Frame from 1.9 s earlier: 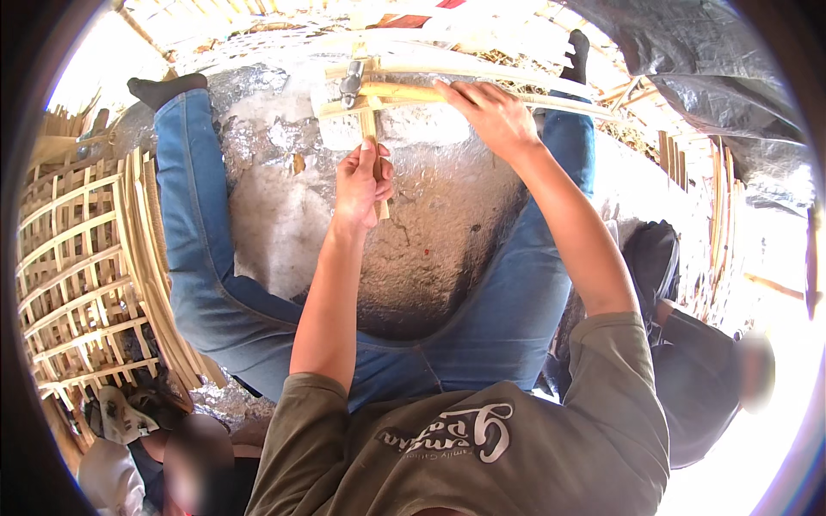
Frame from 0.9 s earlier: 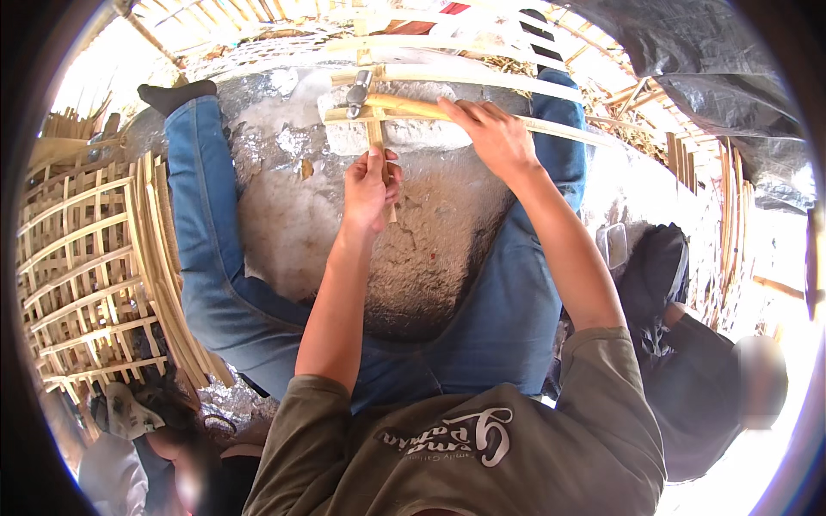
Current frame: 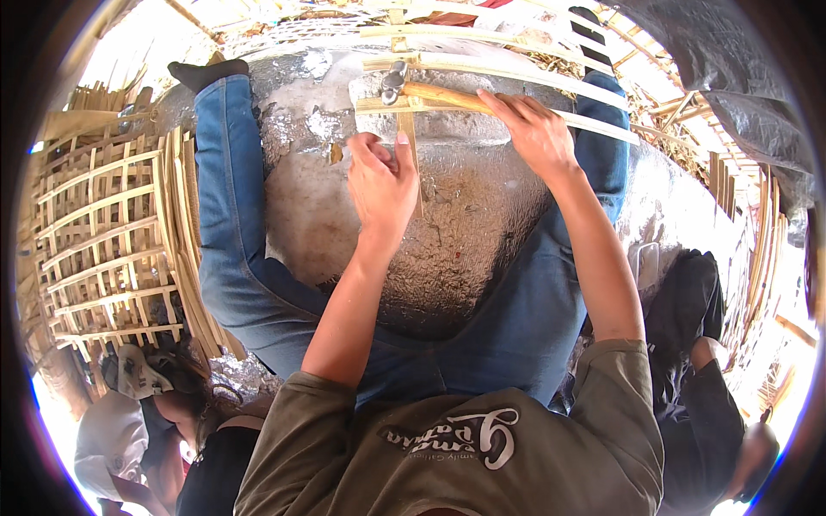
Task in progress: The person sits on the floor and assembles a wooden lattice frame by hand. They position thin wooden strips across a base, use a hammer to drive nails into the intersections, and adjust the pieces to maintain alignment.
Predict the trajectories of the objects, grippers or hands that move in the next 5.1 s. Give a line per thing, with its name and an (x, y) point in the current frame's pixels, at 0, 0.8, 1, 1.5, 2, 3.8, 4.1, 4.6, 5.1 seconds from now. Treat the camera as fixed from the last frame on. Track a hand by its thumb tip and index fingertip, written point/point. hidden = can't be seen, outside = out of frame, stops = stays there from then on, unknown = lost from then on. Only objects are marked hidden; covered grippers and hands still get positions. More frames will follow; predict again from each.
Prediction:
ball-peen hammer with wooden handle: (449, 95) (467, 95) (516, 70) (519, 69) (469, 97) (432, 257) (445, 244) stops
left hand: (406, 138)/(376, 133) (397, 141)/(371, 98) (406, 143)/(372, 99) (408, 145)/(372, 98) (405, 147)/(373, 98) (405, 143)/(376, 98) (404, 144)/(373, 98) stops
right hand: (514, 117)/(480, 90) (535, 118)/(509, 94) (560, 113)/(547, 86) (561, 113)/(558, 86) (526, 119)/(517, 103) (469, 246)/(449, 231) (549, 230)/(570, 197) (567, 234)/(581, 216) (645, 254)/(650, 254)

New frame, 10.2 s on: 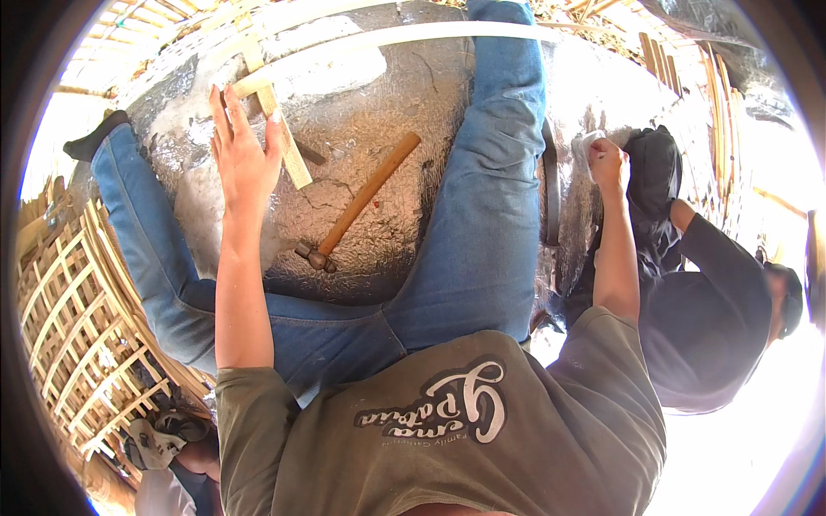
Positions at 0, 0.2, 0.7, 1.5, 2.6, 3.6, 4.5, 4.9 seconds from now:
long thin bamboo strip: (392, 34) (392, 34) (392, 34) (392, 34) (375, 41) (387, 37) (375, 36) (374, 36)
small metal nail: hidden hidden (618, 161) (533, 106) hidden hidden hidden hidden
left hand: (270, 115)/(228, 86) (272, 114)/(229, 85) (272, 115)/(229, 86) (280, 115)/(234, 86) (287, 112)/(235, 82) unknown
right hand: (594, 149)/(595, 146) (598, 148)/(601, 146) (625, 148)/(627, 148) (543, 113)/(547, 107) (419, 52)/(420, 46) (409, 49)/(408, 44) (415, 46)/(416, 43) (414, 46)/(415, 43)

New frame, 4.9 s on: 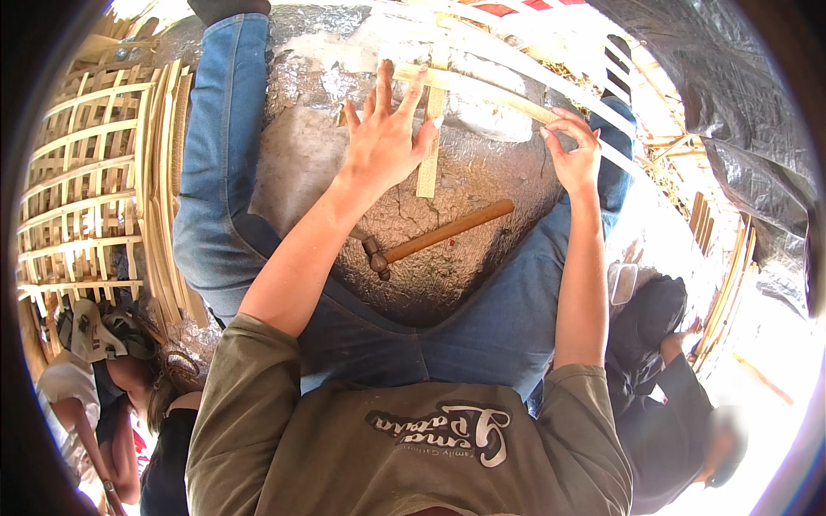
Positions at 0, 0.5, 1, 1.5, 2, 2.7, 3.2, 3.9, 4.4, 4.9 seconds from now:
right hand: (545, 131)/(548, 129) (544, 132)/(548, 130) (543, 131)/(547, 129) (557, 120)/(560, 114) (457, 75)/(460, 68) (446, 72)/(453, 68) stops

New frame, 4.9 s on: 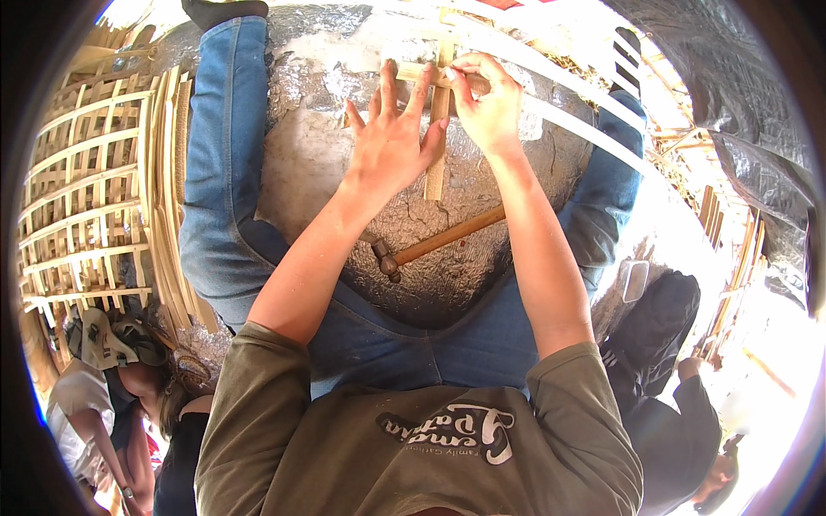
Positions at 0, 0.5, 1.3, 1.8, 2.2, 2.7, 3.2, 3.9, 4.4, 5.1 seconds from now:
left hand: (442, 120)/(427, 65) (440, 120)/(429, 66) (440, 120)/(429, 66) (441, 120)/(430, 65) (442, 120)/(430, 65) (432, 92)/(418, 51) (435, 81)/(434, 70) (440, 74)/(446, 72) (439, 75)/(445, 73) (437, 74)/(438, 75)
right hand: (452, 70)/(457, 67) (452, 70)/(457, 66) (456, 71)/(458, 65) (454, 69)/(457, 64) (457, 70)/(458, 64) (451, 69)/(451, 65) (453, 73)/(453, 67) (453, 86)/(455, 69) (464, 80)/(466, 56) (453, 91)/(456, 75)

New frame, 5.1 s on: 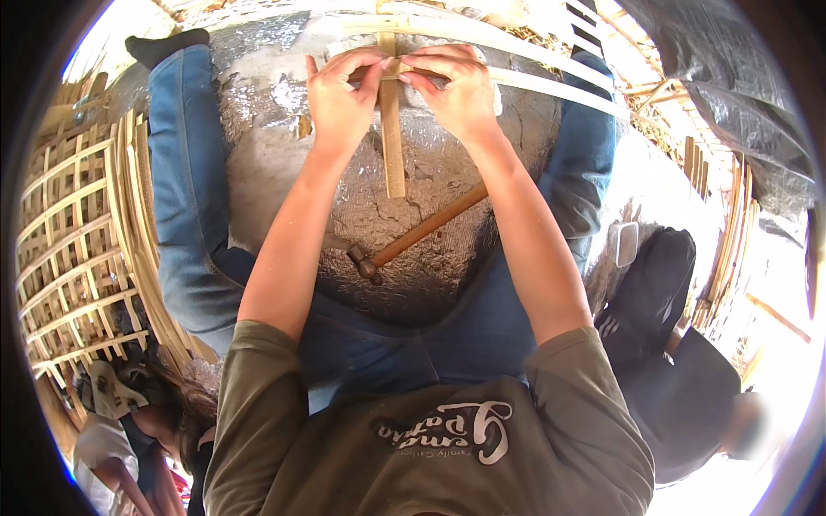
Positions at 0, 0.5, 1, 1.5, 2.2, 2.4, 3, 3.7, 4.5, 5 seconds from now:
ball-peen hammer with wooden handle: (425, 228) (425, 228) (425, 228) (425, 228) (425, 228) (425, 228) (425, 228) (424, 226) (503, 239) (480, 84)
right hand: (403, 76)/(404, 60) (399, 73)/(401, 60) (400, 75)/(402, 60) (404, 73)/(406, 59) (404, 73)/(407, 58) (403, 74)/(407, 58) (444, 106)/(453, 67) (422, 235)/(408, 222) (492, 246)/(499, 231) (494, 114)/(497, 100)

